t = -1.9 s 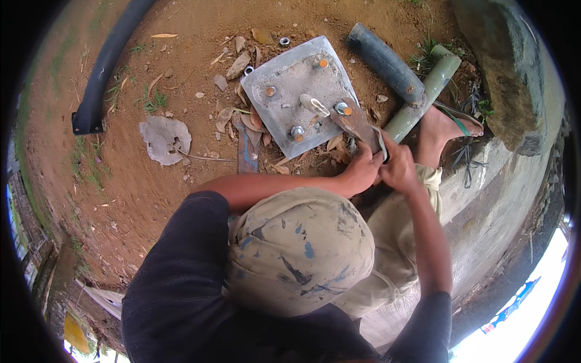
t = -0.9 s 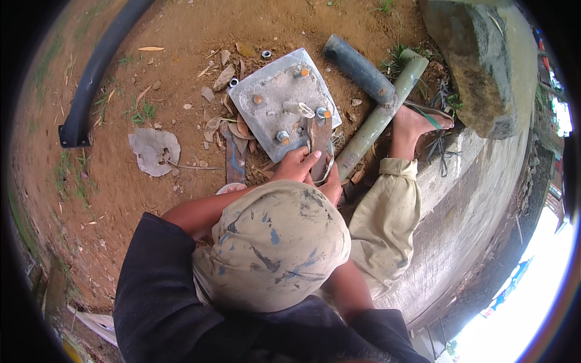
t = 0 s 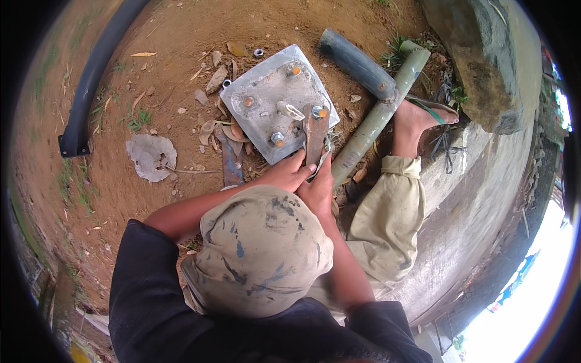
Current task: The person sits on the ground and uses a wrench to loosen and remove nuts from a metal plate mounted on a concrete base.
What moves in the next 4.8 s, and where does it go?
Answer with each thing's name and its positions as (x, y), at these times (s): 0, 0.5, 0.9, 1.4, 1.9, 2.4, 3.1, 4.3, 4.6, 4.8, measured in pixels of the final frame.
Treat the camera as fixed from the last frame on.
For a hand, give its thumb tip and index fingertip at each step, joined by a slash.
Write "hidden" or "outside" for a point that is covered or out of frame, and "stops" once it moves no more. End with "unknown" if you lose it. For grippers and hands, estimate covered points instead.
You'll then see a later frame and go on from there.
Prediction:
rusty flat wrench with cord: (315, 139) (327, 132) (340, 137) (319, 143) (340, 128) (316, 144) (316, 137) (320, 148) (317, 142) (316, 142)
left hand: (315, 165)/(316, 151) (357, 159)/(351, 150) (342, 150)/(349, 152) (318, 154)/(325, 147) (347, 159)/(350, 147) (322, 144)/(329, 146) (319, 142)/(326, 141) (314, 149)/(316, 151) (312, 147)/(316, 143) (312, 148)/(315, 141)
right hand: (300, 168)/(316, 146) (337, 169)/(340, 133) (351, 169)/(352, 138) (303, 168)/(327, 144) (358, 158)/(349, 121) (304, 177)/(330, 144) (297, 167)/(327, 138) (307, 181)/(330, 152) (301, 169)/(327, 142) (299, 166)/(325, 141)

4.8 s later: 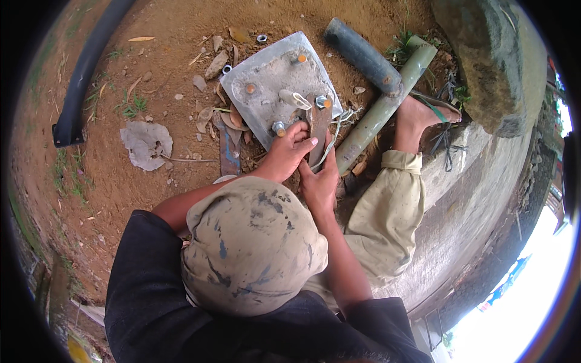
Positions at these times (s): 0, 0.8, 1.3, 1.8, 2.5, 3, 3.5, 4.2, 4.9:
rusty flat wrench with cord: (319, 132) (322, 131) (342, 128) (322, 133) (328, 130) (320, 132) (325, 132) (332, 141) (318, 134)
left hand: (315, 138)/(318, 132) (318, 142)/(321, 134) (331, 146)/(335, 143) (315, 136)/(321, 140) (323, 143)/(327, 144) (315, 139)/(318, 138) (321, 147)/(323, 142) (323, 153)/(326, 148) (313, 144)/(317, 141)
right hand: (301, 156)/(328, 132) (312, 164)/(332, 132) (352, 162)/(353, 125) (305, 162)/(330, 134) (323, 162)/(339, 129) (300, 158)/(328, 134) (312, 165)/(334, 132) (321, 175)/(337, 144) (293, 159)/(322, 138)

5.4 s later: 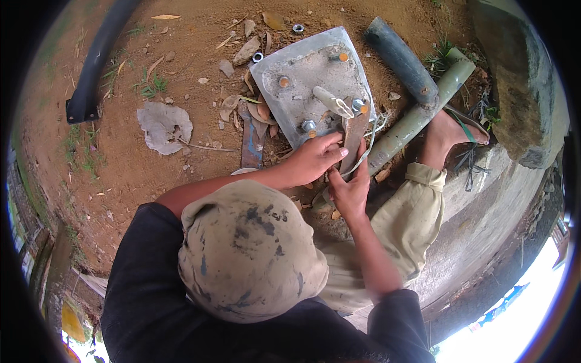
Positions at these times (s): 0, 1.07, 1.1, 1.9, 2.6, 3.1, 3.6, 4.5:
rusty flat wrench with cord: (353, 136) (371, 123) (371, 123) (345, 140) (341, 133) (345, 134) (359, 140) (338, 130)
left hand: (346, 150)/(346, 150) (387, 195)/(389, 152) (388, 194)/(389, 152) (341, 151)/(344, 146) (317, 179)/(324, 137) (326, 200)/(327, 155) (346, 204)/(347, 157) (306, 172)/(313, 141)
right hand: (331, 168)/(360, 138) (384, 161)/(380, 120) (387, 159)/(380, 117) (320, 162)/(348, 143) (315, 156)/(347, 135) (325, 168)/(351, 137) (357, 177)/(372, 140) (302, 153)/(333, 137)

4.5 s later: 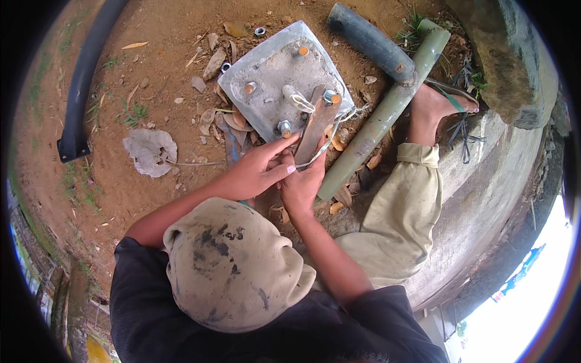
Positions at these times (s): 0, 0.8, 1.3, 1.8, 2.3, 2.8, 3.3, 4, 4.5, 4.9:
rusty flat wrench with cord: (319, 124) (351, 119) (320, 130) (319, 126) (357, 99) (322, 138) (315, 125) (312, 122) (333, 125) (322, 144)
left hand: (292, 172)/(295, 139) (357, 197)/(355, 144) (313, 184)/(313, 138) (303, 194)/(304, 144) (382, 197)/(401, 146) (317, 158)/(325, 149) (302, 147)/(308, 134) (299, 142)/(306, 137) (312, 162)/(317, 152) (316, 162)/(324, 157)
right hand: (286, 153)/(316, 132) (370, 158)/(362, 115) (298, 165)/(322, 135) (301, 161)/(326, 130) (398, 122)/(367, 89) (303, 175)/(324, 147) (285, 154)/(312, 135) (281, 149)/(312, 131) (325, 166)/(337, 133) (305, 181)/(326, 152)

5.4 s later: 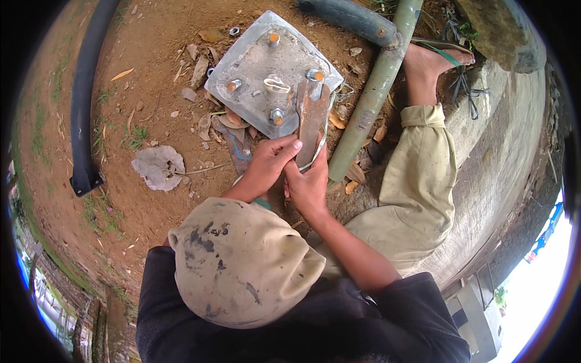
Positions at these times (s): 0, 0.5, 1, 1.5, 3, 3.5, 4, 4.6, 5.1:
rusty flat wrench with cord: (310, 123) (303, 106) (304, 105) (300, 106) (323, 106) (330, 123) (316, 106) (316, 108) (335, 105)
left hand: (299, 141)/(308, 140) (280, 124)/(288, 139) (287, 132)/(291, 144) (281, 131)/(287, 142) (331, 150)/(335, 137) (324, 142)/(330, 128) (309, 134)/(303, 107) (308, 186)/(307, 136) (335, 153)/(335, 128)
right hand: (287, 155)/(307, 130) (272, 133)/(295, 115) (273, 135)/(298, 114) (270, 134)/(296, 113) (320, 148)/(335, 113) (332, 162)/(337, 130) (292, 140)/(301, 124) (302, 145)/(307, 130) (345, 148)/(343, 116)

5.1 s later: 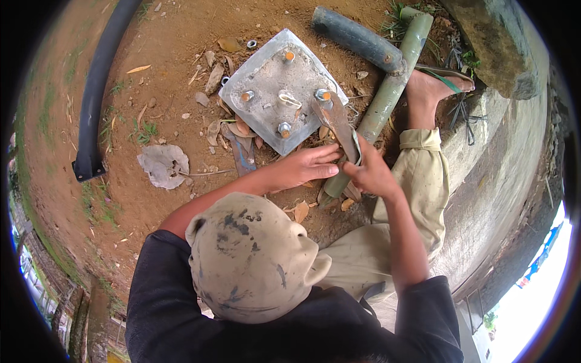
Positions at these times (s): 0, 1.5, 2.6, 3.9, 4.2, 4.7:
rusty flat wrench with cord: (339, 124) (345, 111) (319, 124) (322, 124) (350, 99) (365, 109)
left hand: (335, 169)/(337, 146) (363, 175)/(361, 138) (301, 180)/(305, 139) (309, 192)/(312, 142) (359, 185)/(365, 140) (344, 162)/(342, 136)
right hand: (345, 165)/(346, 135) (369, 145)/(355, 125) (297, 155)/(307, 140) (310, 159)/(317, 136) (386, 116)/(367, 88) (376, 149)/(378, 139)

